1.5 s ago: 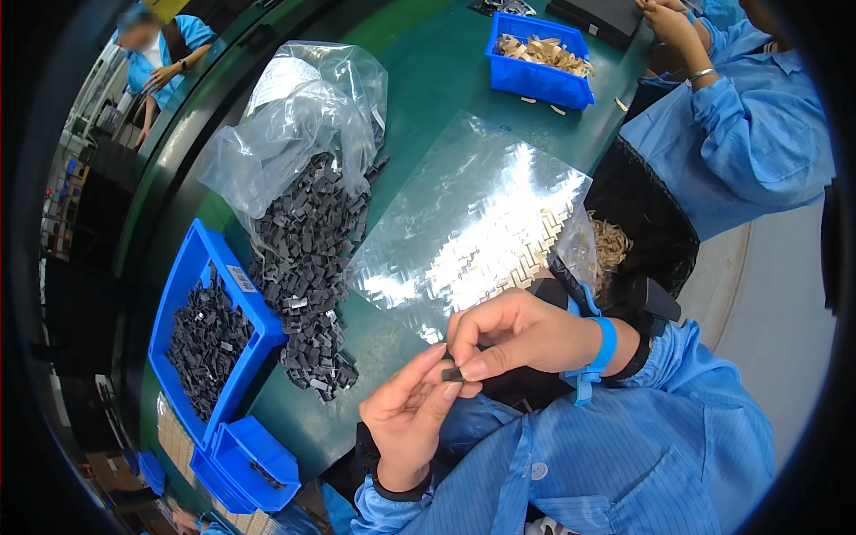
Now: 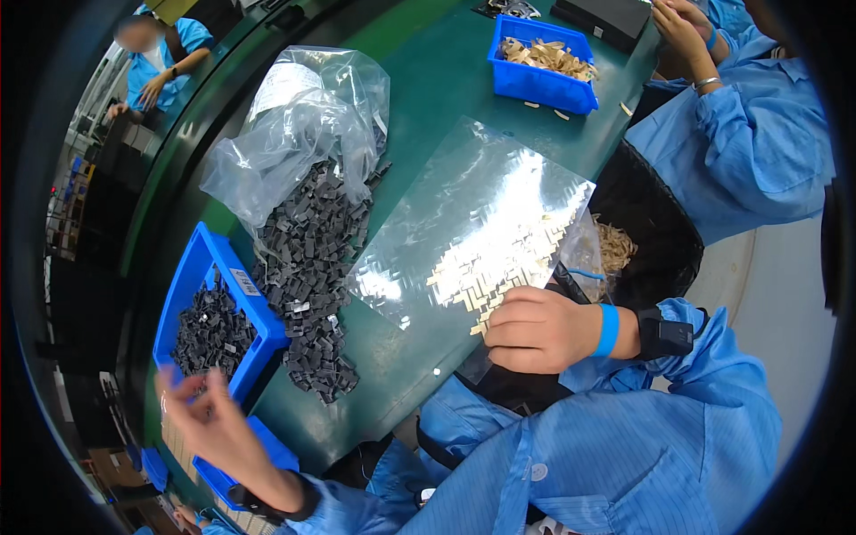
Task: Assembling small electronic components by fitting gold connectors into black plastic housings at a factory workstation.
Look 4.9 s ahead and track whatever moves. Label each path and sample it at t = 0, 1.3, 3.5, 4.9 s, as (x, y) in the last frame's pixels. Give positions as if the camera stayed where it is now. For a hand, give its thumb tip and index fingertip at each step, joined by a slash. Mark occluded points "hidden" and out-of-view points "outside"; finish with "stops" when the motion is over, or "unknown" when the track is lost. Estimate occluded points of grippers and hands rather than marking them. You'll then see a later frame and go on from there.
clear plastic sheet with gold strips: (471, 234) (465, 211) (462, 222) (462, 222)
left hand: (218, 385)/(194, 380) (458, 342)/(421, 312) (444, 377)/(458, 363) (457, 405)/(458, 402)
right hand: (495, 350)/(504, 347) (479, 313)/(485, 309) (472, 369)/(463, 359) (607, 249)/(610, 248)

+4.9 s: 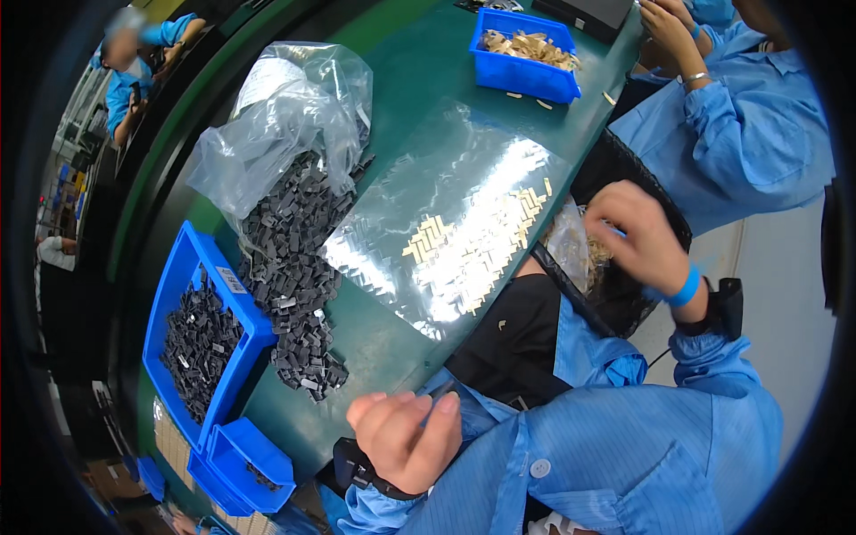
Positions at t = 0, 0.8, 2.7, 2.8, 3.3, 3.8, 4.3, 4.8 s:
left hand: (448, 407)/(448, 404) (441, 390)/(441, 370) (413, 379)/(410, 347) (419, 381)/(410, 349) (429, 382)/(413, 352) (422, 383)/(414, 356) (419, 387)/(413, 366) (435, 385)/(409, 340)

